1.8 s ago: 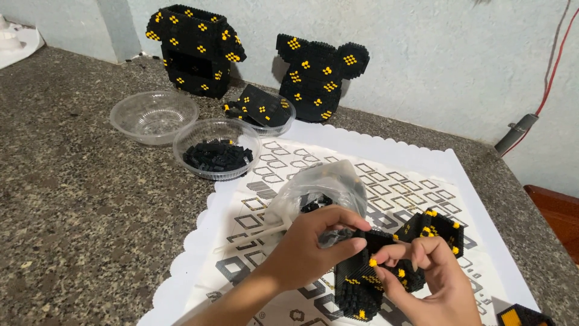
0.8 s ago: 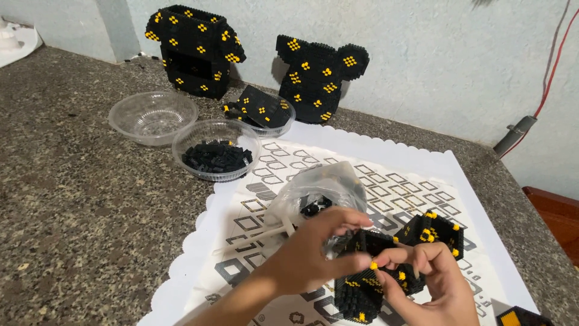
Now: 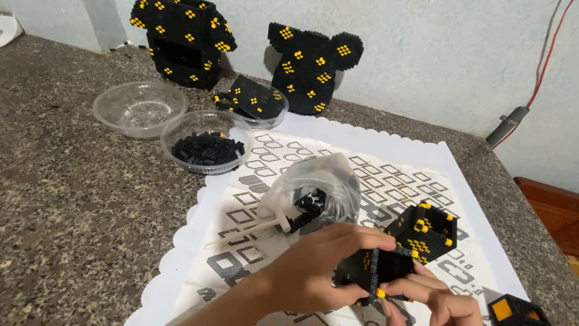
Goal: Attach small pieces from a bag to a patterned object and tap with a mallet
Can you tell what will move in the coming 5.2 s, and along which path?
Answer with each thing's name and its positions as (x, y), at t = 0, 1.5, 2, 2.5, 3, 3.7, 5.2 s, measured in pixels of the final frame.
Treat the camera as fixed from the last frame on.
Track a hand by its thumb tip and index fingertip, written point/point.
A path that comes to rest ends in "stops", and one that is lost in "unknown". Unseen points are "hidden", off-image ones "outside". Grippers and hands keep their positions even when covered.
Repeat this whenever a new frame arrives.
small white plastic mallet: (266, 225) (266, 225) (266, 225) (266, 225) (293, 225) (337, 227) (375, 254)
left hand: (364, 284)/(389, 247) (362, 284)/(388, 246) (360, 280)/(380, 235) (361, 268)/(368, 214) (334, 243)/(335, 205) (298, 245)/(329, 222) (321, 268)/(360, 240)
right hand: (390, 296)/(436, 315) (390, 297)/(430, 316) (388, 284)/(421, 304) (377, 264)/(410, 271) (376, 265)/(402, 267) stops

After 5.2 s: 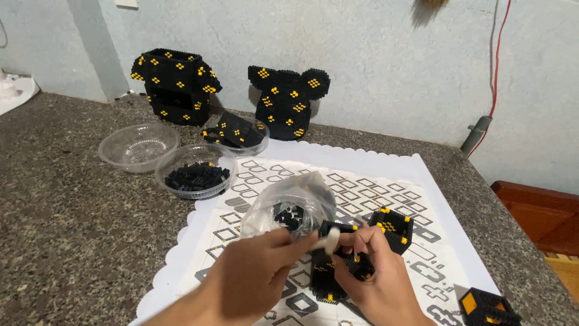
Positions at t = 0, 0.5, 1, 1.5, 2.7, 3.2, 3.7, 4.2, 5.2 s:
small white plastic mallet: (322, 243) (327, 238) (330, 244) (341, 236) (272, 224) (295, 192) (310, 220) stops
left hand: (285, 261)/(316, 235) (288, 261)/(319, 235) (295, 263)/(325, 232) (294, 263)/(329, 235) (251, 254)/(264, 232) (287, 205)/(294, 197) (301, 220)/(308, 220) (309, 227)/(306, 222) (308, 221)/(308, 219)
right hand: (336, 262)/(359, 255) (335, 268)/(353, 254) (320, 275)/(352, 224) (320, 277)/(349, 227) (325, 279)/(354, 232) (328, 279)/(356, 231) (321, 264)/(335, 235) (330, 261)/(348, 233) (329, 264)/(345, 231)

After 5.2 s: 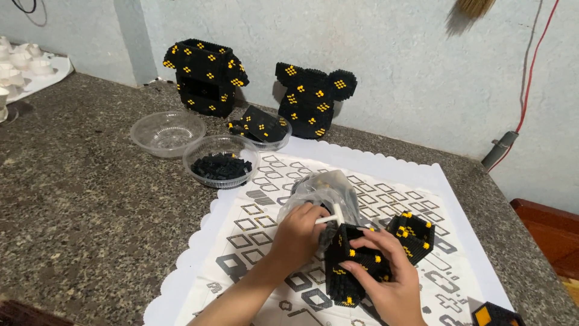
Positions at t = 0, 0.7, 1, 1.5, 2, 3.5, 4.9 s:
black and yellow hollow brick leg piece: (355, 265) (352, 265) (352, 264) (350, 265) (350, 266) (349, 265) (347, 255)
small white plastic mallet: (329, 218) (329, 225) (331, 225) (328, 208) (291, 197) hidden hidden
left hand: (325, 219)/(325, 218) (324, 228)/(324, 226) (328, 228)/(326, 225) (319, 206)/(325, 204) (288, 208)/(293, 189) (302, 223)/(305, 229) (312, 203)/(318, 205)
right hand: (345, 263)/(364, 232) (340, 265)/(349, 229) (338, 264)/(358, 220) (337, 267)/(359, 224) (337, 266)/(354, 228) (337, 286)/(351, 236) (347, 264)/(350, 230)

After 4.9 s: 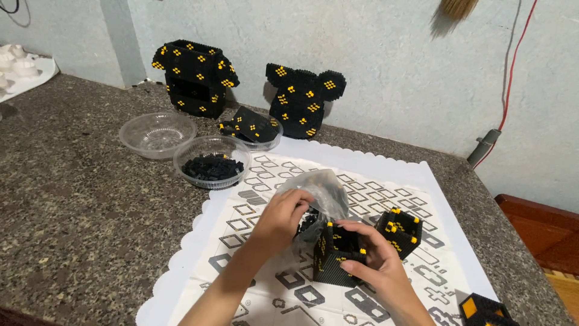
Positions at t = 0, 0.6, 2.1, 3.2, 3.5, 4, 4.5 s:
small white plastic mallet: hidden hidden hidden hidden hidden (329, 225) (329, 239)
left hand: (304, 203)/(311, 205) (338, 252)/(348, 246) (338, 260)/(340, 256) (254, 235)/(248, 227) (232, 230)/(246, 216) (298, 251)/(316, 218) (285, 268)/(311, 234)
right hand: (340, 263)/(342, 229) (330, 271)/(345, 221) (330, 273)/(346, 225) (335, 264)/(349, 225) (335, 262)/(344, 230) (333, 262)/(345, 224) (326, 267)/(349, 212)

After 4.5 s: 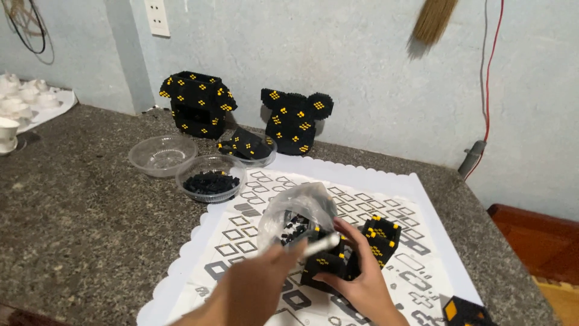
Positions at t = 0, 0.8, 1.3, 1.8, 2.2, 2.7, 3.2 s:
black and yellow hollow brick leg piece: (329, 263) (329, 255) (330, 252) stops
small white plastic mallet: (318, 245) (311, 229) (318, 249) (259, 162) (210, 163) (289, 167) (303, 192)
left hand: (278, 273)/(302, 241) (279, 268)/(298, 228) (288, 284)/(302, 243) (246, 208)/(259, 214) (211, 185)/(219, 178) (280, 180)/(290, 182) (289, 205)/(299, 189)

